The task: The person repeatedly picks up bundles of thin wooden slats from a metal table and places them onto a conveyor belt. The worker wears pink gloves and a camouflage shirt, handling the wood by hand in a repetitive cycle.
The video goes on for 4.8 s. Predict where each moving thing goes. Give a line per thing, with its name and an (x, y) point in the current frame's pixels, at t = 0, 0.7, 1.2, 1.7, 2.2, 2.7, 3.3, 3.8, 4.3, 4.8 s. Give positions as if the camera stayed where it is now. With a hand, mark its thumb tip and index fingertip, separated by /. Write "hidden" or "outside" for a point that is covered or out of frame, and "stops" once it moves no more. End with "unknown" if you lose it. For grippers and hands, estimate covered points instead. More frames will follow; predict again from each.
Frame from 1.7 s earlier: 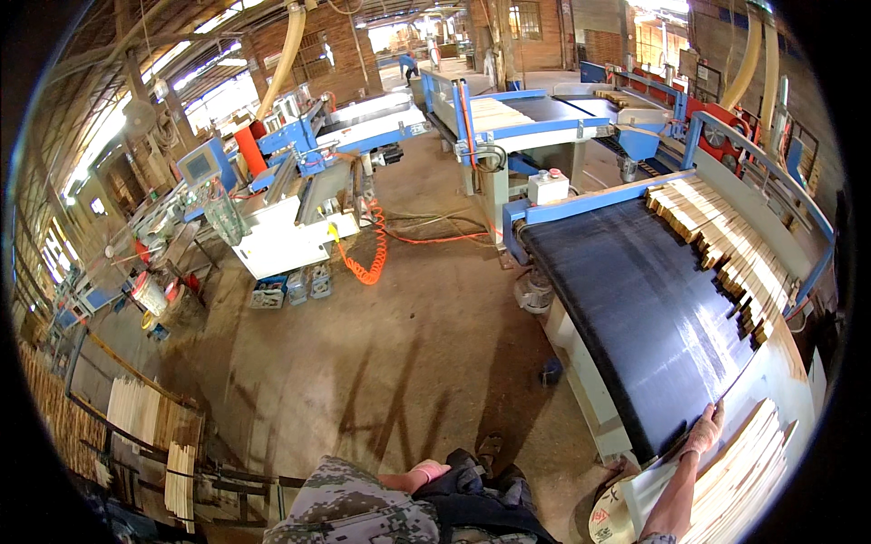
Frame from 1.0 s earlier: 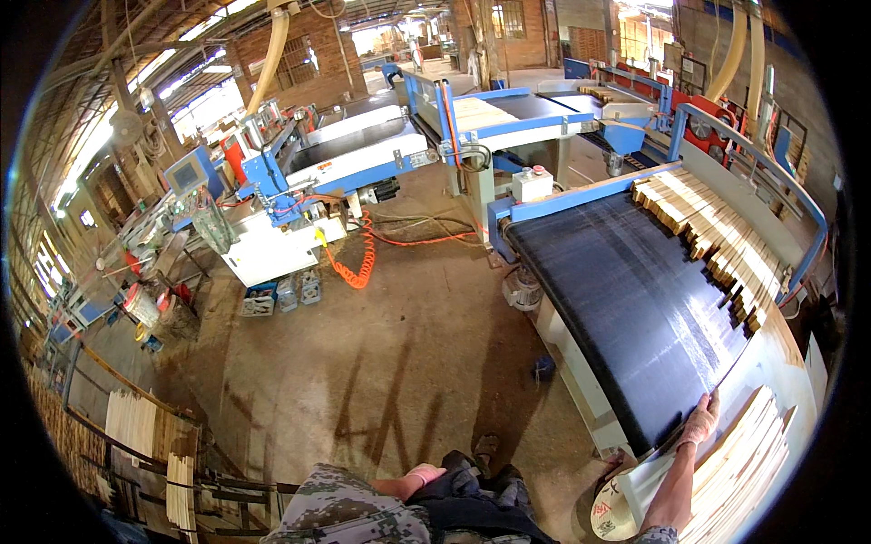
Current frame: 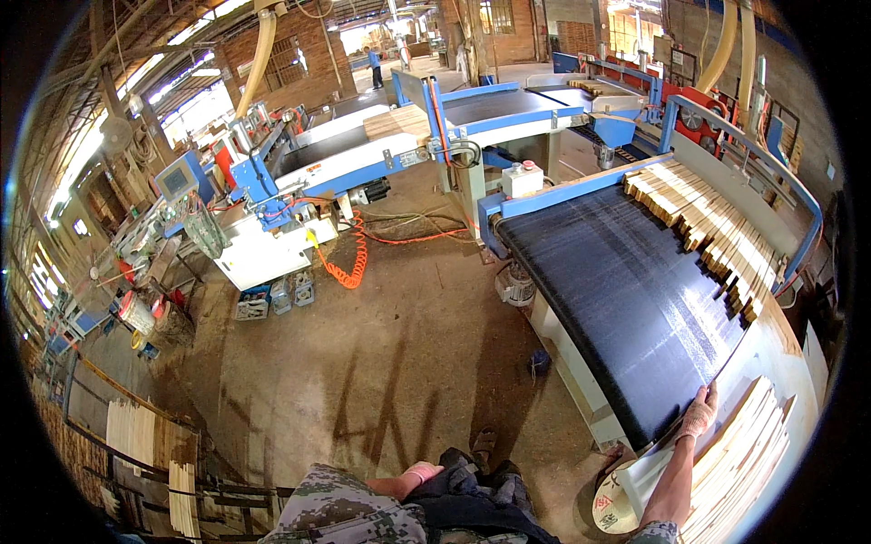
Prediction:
bundle of thin wooden slats: (736, 458) (736, 458) (736, 458) (736, 458) (736, 458) (736, 458) (736, 458) (736, 458) (736, 458) (728, 475)
left hand: (440, 472)/(438, 474) (449, 473)/(447, 474) (436, 479)/(437, 475) (436, 471)/(431, 469) (445, 446)/(437, 446) (469, 417)/(463, 412) (526, 409)/(525, 406) (653, 426)/(656, 436) (692, 456)/(706, 430) (704, 454)/(716, 427)
right hand: (705, 388)/(713, 381) (709, 391)/(718, 385) (699, 387)/(709, 381) (699, 388)/(711, 384) (697, 384)/(707, 382) (698, 385)/(709, 384) (645, 430)/(666, 423) (630, 465)/(644, 463) (714, 518)/(729, 520) unknown

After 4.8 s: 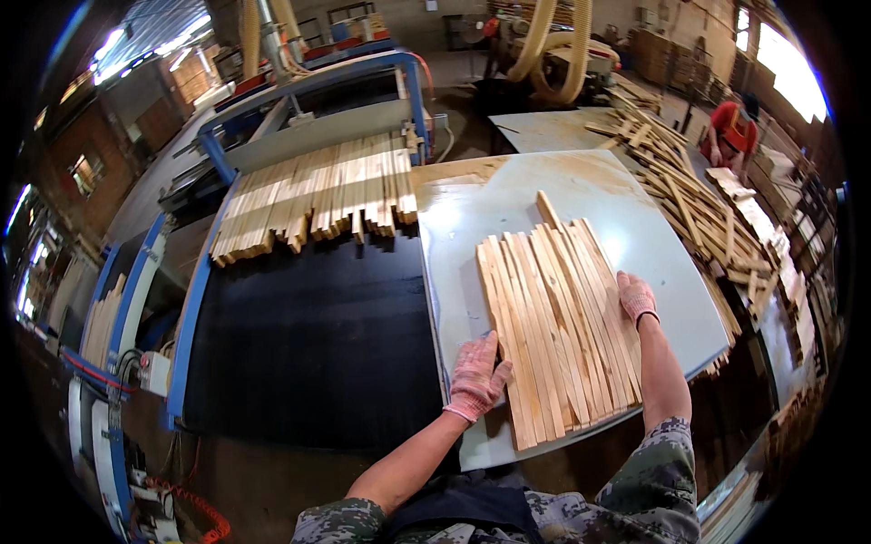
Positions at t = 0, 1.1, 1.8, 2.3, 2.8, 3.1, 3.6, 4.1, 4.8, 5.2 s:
bundle of thin wooden slats: (561, 326) (558, 325) (559, 323) (548, 326) (345, 351) (236, 352) (228, 352) hidden hidden hidden
left hand: (510, 364)/(491, 335) (512, 358)/(490, 329) (513, 358)/(492, 328) (518, 356)/(483, 325) (311, 374)/(291, 342) (230, 359)/(212, 342) (215, 366)/(203, 349) (548, 506)/(559, 493) (687, 451)/(684, 442) (731, 448)/(725, 448)
right hand: (619, 274)/(629, 281) (612, 272)/(621, 288) (621, 266)/(615, 285) (601, 285)/(613, 302) (393, 327)/(409, 336) (258, 334)/(277, 321) (278, 414)/(279, 400) (546, 539)/(545, 533) outside (692, 508)/(690, 514)

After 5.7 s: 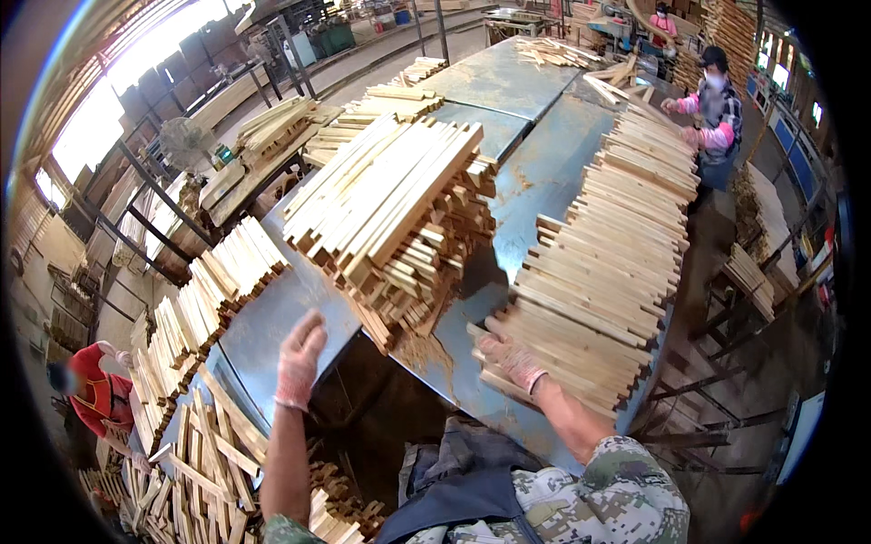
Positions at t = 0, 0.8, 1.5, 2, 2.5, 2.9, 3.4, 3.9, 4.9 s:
bundle of thin wooden slats: (381, 184) (384, 199) (392, 198) (355, 205) (270, 408) outside hidden hidden hidden
left hand: (323, 332)/(320, 315) (335, 193)/(324, 206) (345, 202)/(350, 191) (293, 245)/(289, 219) (261, 464)/(222, 442) outside unknown
right hand: (482, 343)/(489, 323) (447, 206)/(477, 203) (447, 215)/(459, 203) (430, 221)/(443, 189) (378, 349)/(356, 315) outside/(293, 529) unknown

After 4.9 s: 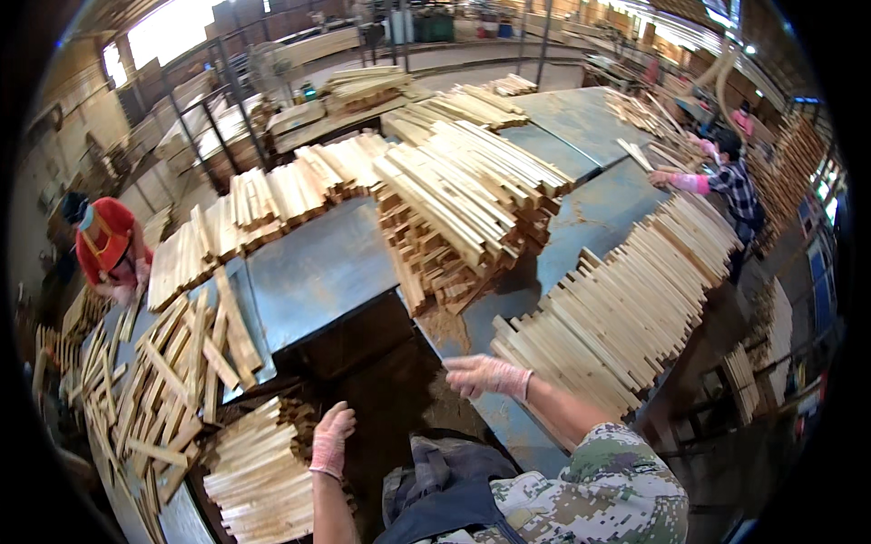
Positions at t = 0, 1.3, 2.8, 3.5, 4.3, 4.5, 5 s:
bundle of thin wooden slats: (470, 184) (455, 172) (423, 193) (239, 352) hidden hidden hidden
left hand: (338, 415)/(339, 406) (416, 219)/(398, 234) (370, 239)/(379, 246) (244, 431)/(237, 412) unknown
right hand: (445, 380)/(440, 372) (508, 149)/(523, 154) (497, 205)/(502, 200) (337, 246)/(325, 231) outside outside outside

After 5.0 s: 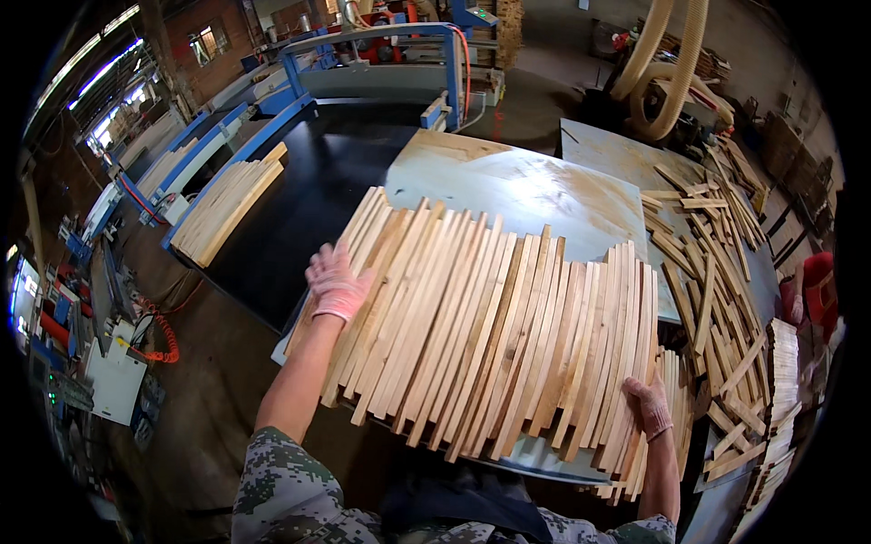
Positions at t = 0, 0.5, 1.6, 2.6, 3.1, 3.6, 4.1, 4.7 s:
bundle of thin wooden slats: (415, 313) (325, 265) (295, 235) (367, 129) stops
bundle of thin wooden slats: (578, 347) (445, 301) (393, 271) (432, 288) stops
left hand: (375, 273)/(346, 241) (297, 239)/(282, 227) (348, 260)/(335, 250) (239, 235)/(244, 231) (185, 220)/(174, 206) (188, 217)/(190, 211) (261, 349)/(263, 355) (259, 370)/(259, 376)
right hand: (631, 381)/(640, 359) (517, 341)/(540, 326) (429, 292)/(459, 291) (376, 286)/(406, 263) (343, 278)/(374, 273) (350, 261)/(374, 262) (362, 267)/(380, 262) (346, 280)/(368, 273)

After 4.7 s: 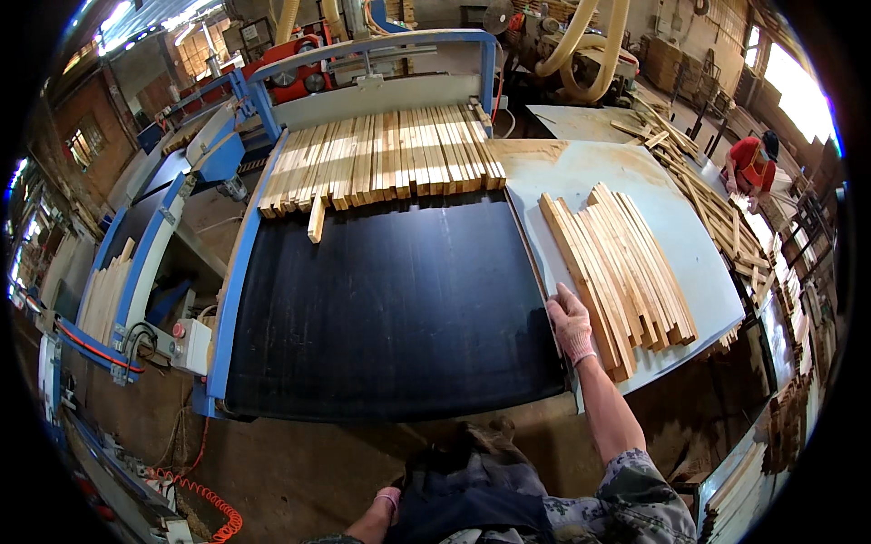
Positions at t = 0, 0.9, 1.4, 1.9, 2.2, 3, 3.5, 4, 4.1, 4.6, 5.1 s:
loose pile of flat wooden planks: (719, 218) (719, 218) (719, 218) (719, 218) (719, 218) (719, 218) (719, 218) (734, 242) (735, 239) (765, 238) (783, 255)
left hand: (404, 483)/(402, 490) (454, 449)/(446, 455) (573, 434)/(557, 434) (631, 423)/(613, 422) (684, 398)/(671, 400) (729, 311)/(721, 318) (698, 250)/(694, 255) (707, 234)/(705, 240) (708, 232)/(705, 240) (758, 273)/(754, 278) (784, 304)/(782, 304)
right hand: (550, 303)/(557, 287) (565, 511)/(564, 512) (616, 509)/(607, 515) (625, 510)/(621, 510) (685, 474)/(686, 477) (736, 411)/(738, 412) (755, 317)/(753, 322) (741, 284)/(739, 288) (741, 280)/(739, 285) (764, 310)/(759, 313) (800, 348)/(805, 356)

